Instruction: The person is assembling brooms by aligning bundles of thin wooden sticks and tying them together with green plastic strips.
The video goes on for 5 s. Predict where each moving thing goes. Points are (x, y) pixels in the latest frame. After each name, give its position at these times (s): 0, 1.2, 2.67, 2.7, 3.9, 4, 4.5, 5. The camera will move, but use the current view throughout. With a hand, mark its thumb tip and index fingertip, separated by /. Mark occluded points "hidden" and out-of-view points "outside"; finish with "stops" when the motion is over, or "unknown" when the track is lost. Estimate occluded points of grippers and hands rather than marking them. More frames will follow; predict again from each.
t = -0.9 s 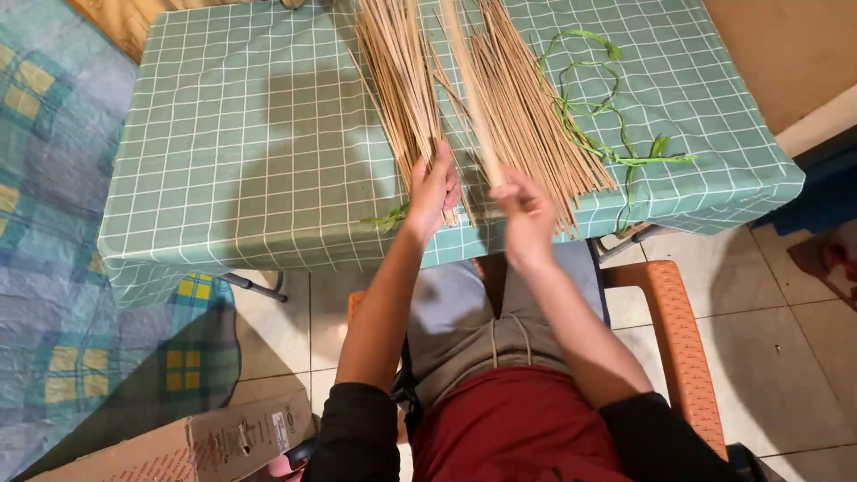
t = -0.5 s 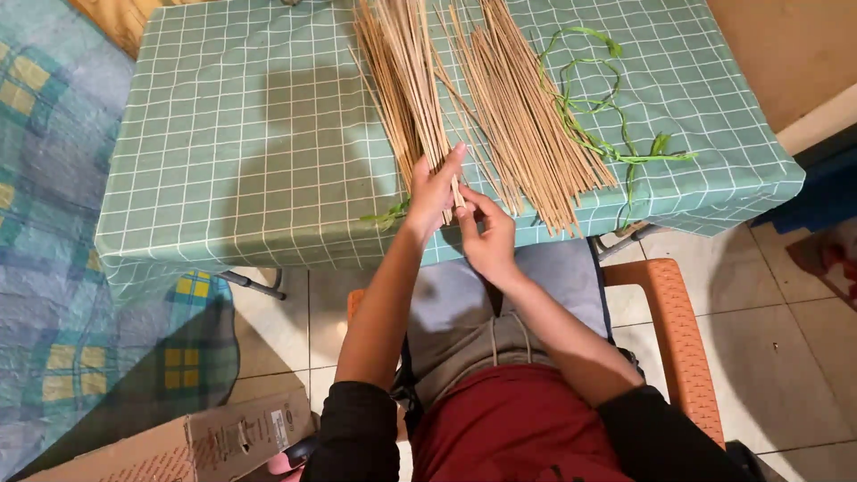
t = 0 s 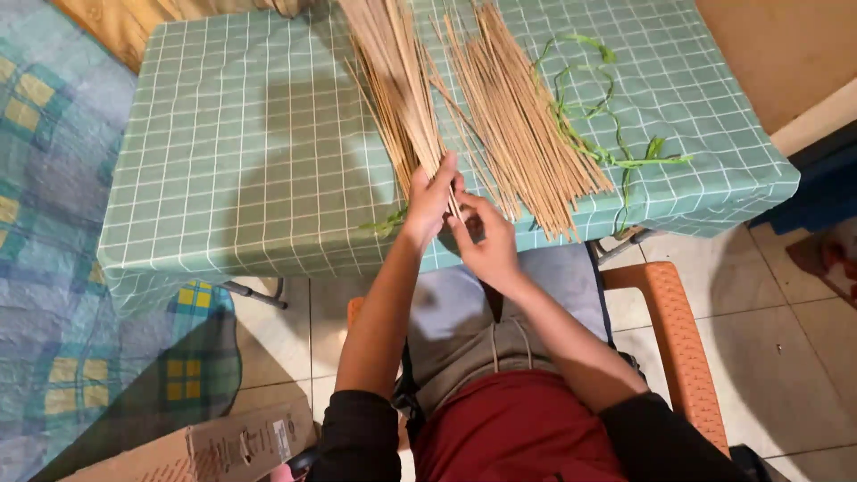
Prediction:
long bundle of thin wooden sticks: (403, 87) (390, 92) (396, 89) (396, 89) (399, 85) (401, 88) (374, 92) (405, 90)
left hand: (453, 148)/(459, 176) (434, 143)/(443, 164) (437, 143)/(445, 163) (437, 143)/(445, 163) (452, 147)/(449, 164) (450, 146)/(448, 170) (426, 140)/(446, 172) (438, 139)/(441, 181)
right hand: (452, 217)/(456, 195) (493, 199)/(498, 195) (577, 182)/(584, 162) (579, 180)/(584, 160) (455, 222)/(453, 226) (454, 223)/(456, 226) (474, 248)/(476, 215) (450, 237)/(461, 228)

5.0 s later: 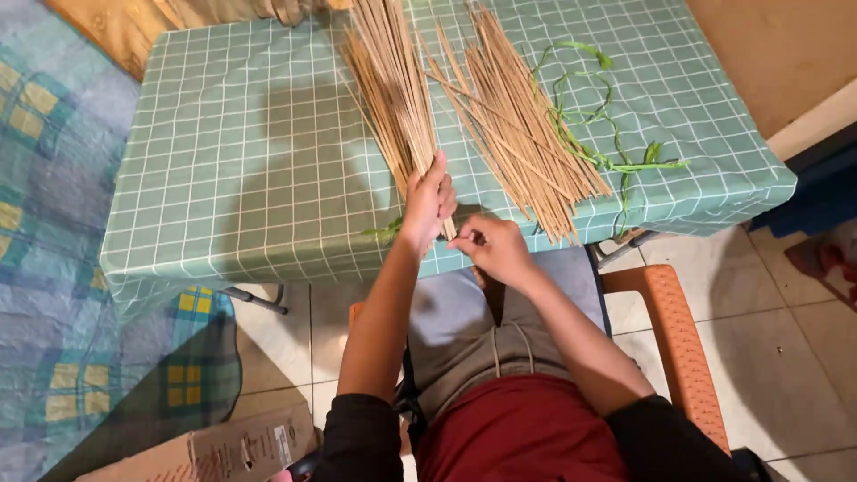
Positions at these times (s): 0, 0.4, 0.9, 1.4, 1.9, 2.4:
long bundle of thin wooden sticks: (406, 100) (402, 98) (399, 101) (398, 97) (395, 95) (397, 79)
loose pile of thin wooden sticks: (518, 129) (519, 118) stops
single thin wooden stick: (489, 111) (489, 111) (489, 111) (489, 111) (502, 95) (569, 68)
right hand: (450, 244)/(461, 235) (498, 187)/(513, 160) (535, 167)/(541, 174) (557, 140)/(565, 128) (564, 141)/(568, 140) (616, 110)/(622, 110)

